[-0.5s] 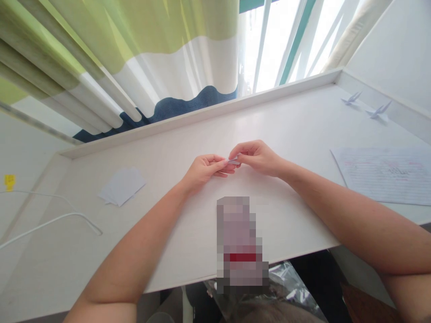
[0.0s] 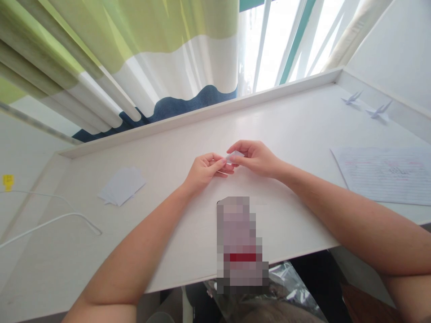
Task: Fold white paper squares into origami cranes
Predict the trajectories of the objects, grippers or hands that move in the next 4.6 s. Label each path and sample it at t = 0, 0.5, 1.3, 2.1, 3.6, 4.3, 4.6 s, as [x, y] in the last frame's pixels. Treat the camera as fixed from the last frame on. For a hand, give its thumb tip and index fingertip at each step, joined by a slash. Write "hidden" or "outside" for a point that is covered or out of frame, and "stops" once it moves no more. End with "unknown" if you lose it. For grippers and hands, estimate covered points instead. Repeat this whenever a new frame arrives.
small folded white origami paper: [233, 158] [233, 160] [233, 156] [235, 158] [225, 147] [228, 162] [229, 164]
left hand: [231, 159]/[226, 165] [234, 161]/[227, 166] [232, 158]/[224, 165] [232, 160]/[232, 171] [228, 152]/[230, 168] [225, 164]/[228, 158] [227, 167]/[229, 162]
right hand: [225, 161]/[228, 156] [228, 154]/[229, 157] [224, 161]/[228, 157] [227, 161]/[233, 165] [227, 153]/[229, 143] [232, 161]/[229, 160] [232, 163]/[228, 163]

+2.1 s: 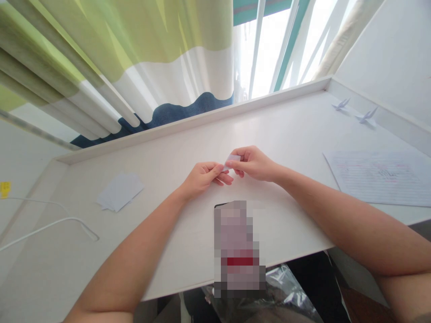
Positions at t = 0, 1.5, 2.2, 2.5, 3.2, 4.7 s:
small folded white origami paper: [232, 162] [222, 152] [225, 166] [226, 169] stops
left hand: [228, 165]/[229, 176] [225, 157]/[227, 172] [222, 168]/[225, 162] [225, 171]/[227, 166] stops
right hand: [223, 166]/[230, 169] [223, 158]/[226, 148] [229, 165]/[226, 164] [229, 167]/[225, 167] [231, 169]/[233, 171] [229, 168]/[226, 167]

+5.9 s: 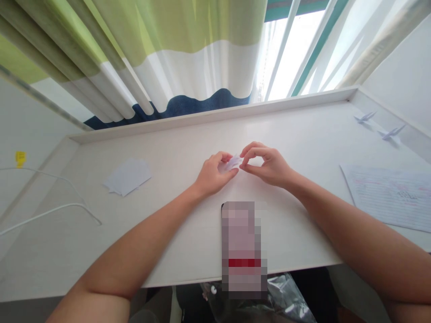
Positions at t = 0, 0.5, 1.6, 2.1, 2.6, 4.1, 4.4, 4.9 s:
small folded white origami paper: [234, 163] [231, 165] [240, 163] [239, 163] [239, 161] [238, 173] stops
left hand: [236, 169]/[232, 162] [238, 168]/[233, 151] [237, 169]/[238, 162] [242, 166]/[238, 165] [243, 165]/[239, 163] [232, 168]/[232, 170] [232, 168]/[235, 170] [235, 172]/[239, 173]
right hand: [241, 166]/[244, 168] [237, 168]/[234, 159] [243, 158]/[245, 163] [239, 160]/[241, 163] [237, 159]/[242, 162] [241, 170]/[240, 170] [243, 168]/[239, 170] [249, 166]/[240, 173]

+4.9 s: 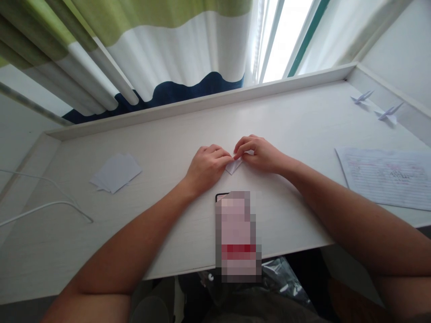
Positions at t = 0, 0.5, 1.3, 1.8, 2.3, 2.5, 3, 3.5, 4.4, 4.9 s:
small folded white origami paper: [233, 165] [232, 166] [234, 166] [235, 165] [228, 167] [228, 167] [225, 166] [226, 167] [228, 162] [225, 161]
left hand: [228, 161]/[233, 163] [229, 162]/[232, 165] [227, 167]/[232, 169] [226, 166]/[233, 170] [220, 161]/[222, 154] [223, 161]/[225, 160] [223, 157]/[220, 161] [223, 159]/[219, 158] [226, 164]/[225, 156] [228, 163]/[225, 160]
right hand: [242, 155]/[234, 163] [236, 164]/[233, 161] [238, 162]/[234, 163] [242, 157]/[237, 166] [233, 164]/[231, 170] [233, 164]/[230, 169] [231, 165]/[226, 169] [230, 164]/[227, 167] [234, 155]/[231, 158] [230, 158]/[228, 162]

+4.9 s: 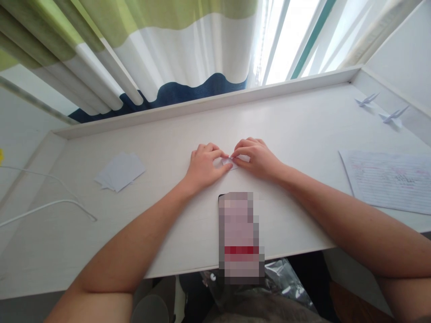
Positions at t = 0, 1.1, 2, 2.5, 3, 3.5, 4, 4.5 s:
left hand: [231, 164]/[228, 161] [231, 164]/[230, 159] [227, 171]/[229, 168] [229, 169]/[230, 165] [230, 167]/[230, 167] [228, 161]/[229, 164] [228, 159]/[230, 160] [227, 157]/[228, 157]

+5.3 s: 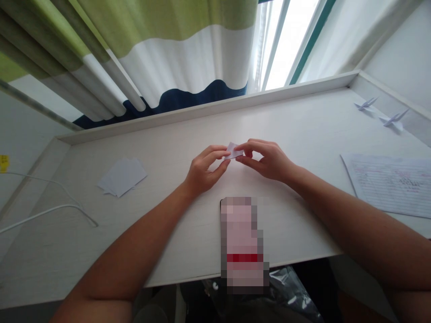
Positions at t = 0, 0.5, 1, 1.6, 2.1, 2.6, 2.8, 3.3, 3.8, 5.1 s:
small folded white origami paper: [233, 152] [237, 154] [238, 156] [236, 161] [235, 162] [232, 158] [230, 156] [232, 163] stops
left hand: [229, 161]/[231, 156] [230, 160]/[233, 155] [232, 157]/[229, 155] [234, 158]/[229, 155] [234, 156]/[230, 156] [231, 160]/[228, 149] [228, 154]/[223, 145] [235, 159]/[232, 150] [236, 159]/[229, 160] [237, 158]/[224, 155]
right hand: [236, 159]/[234, 155] [237, 151]/[235, 152] [239, 151]/[235, 151] [238, 154]/[233, 152] [237, 155]/[237, 160] [238, 156]/[236, 145] [238, 156]/[239, 149] [234, 162]/[235, 157] [235, 166]/[240, 162] [234, 162]/[239, 160]

